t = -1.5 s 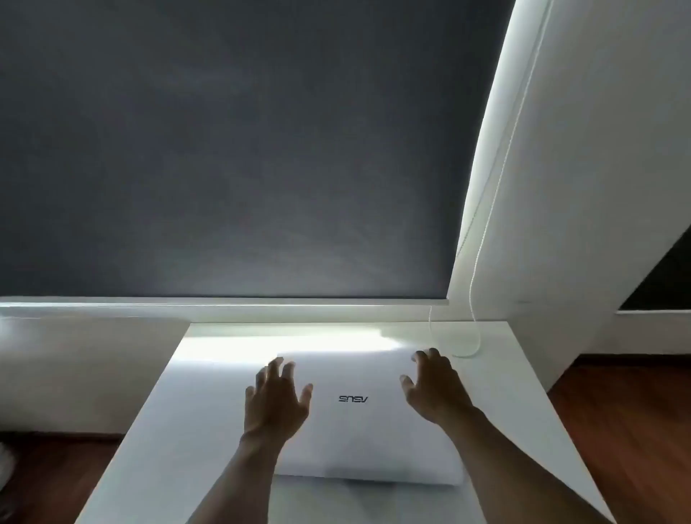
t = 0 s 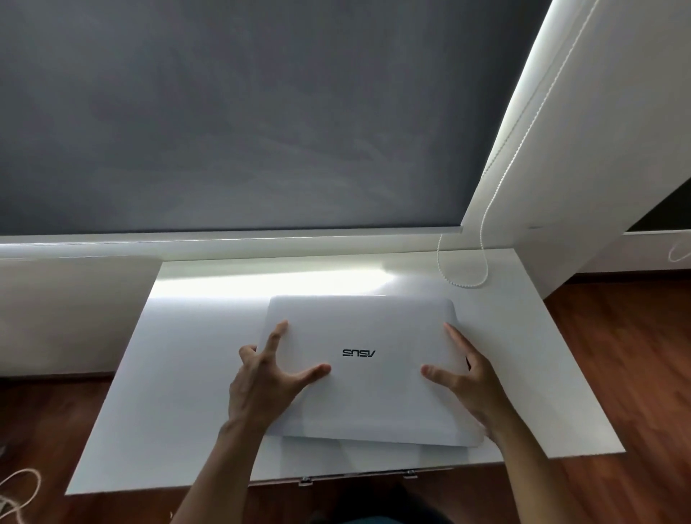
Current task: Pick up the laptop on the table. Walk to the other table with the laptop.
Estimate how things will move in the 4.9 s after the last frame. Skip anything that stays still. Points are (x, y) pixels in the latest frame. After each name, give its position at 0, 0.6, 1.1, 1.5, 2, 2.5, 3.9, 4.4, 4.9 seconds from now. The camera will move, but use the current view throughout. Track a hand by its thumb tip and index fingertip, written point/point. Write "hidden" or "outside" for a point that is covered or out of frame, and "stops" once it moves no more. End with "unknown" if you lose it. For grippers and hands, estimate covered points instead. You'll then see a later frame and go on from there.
white ASUS laptop: (363, 365) (377, 387) outside outside hidden hidden hidden hidden hidden
left hand: (326, 371)/(282, 322) (335, 401)/(284, 352) outside outside unknown
right hand: (423, 370)/(445, 325) (436, 381)/(444, 330) (415, 471)/(379, 404) outside unknown

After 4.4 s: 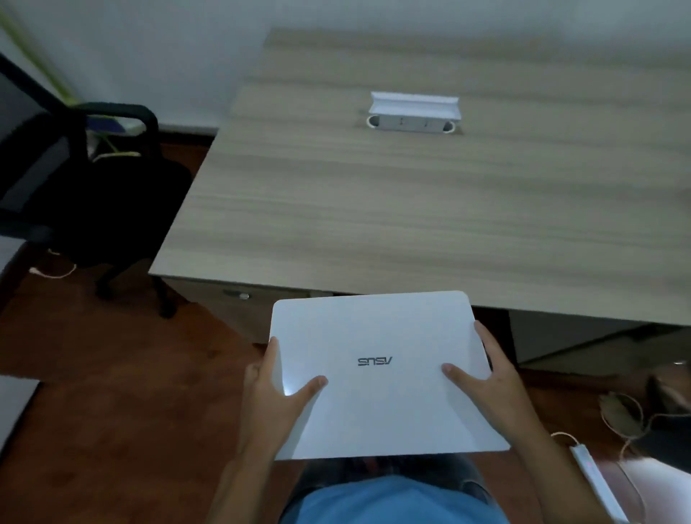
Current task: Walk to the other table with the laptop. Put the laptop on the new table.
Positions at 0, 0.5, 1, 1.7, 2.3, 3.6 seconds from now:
white ASUS laptop: (380, 371) (412, 251) (420, 209) (419, 216) (420, 211) (417, 180)
left hand: (323, 376)/(271, 334) (373, 245)/(334, 223) (386, 205)/(351, 188) (383, 215)/(354, 197) (395, 231)/(366, 202) (396, 209)/(366, 182)
right hand: (443, 369)/(470, 322) (460, 251)/(488, 230) (462, 210)/(489, 198) (466, 220)/(493, 210) (446, 242)/(485, 219) (446, 217)/(474, 191)

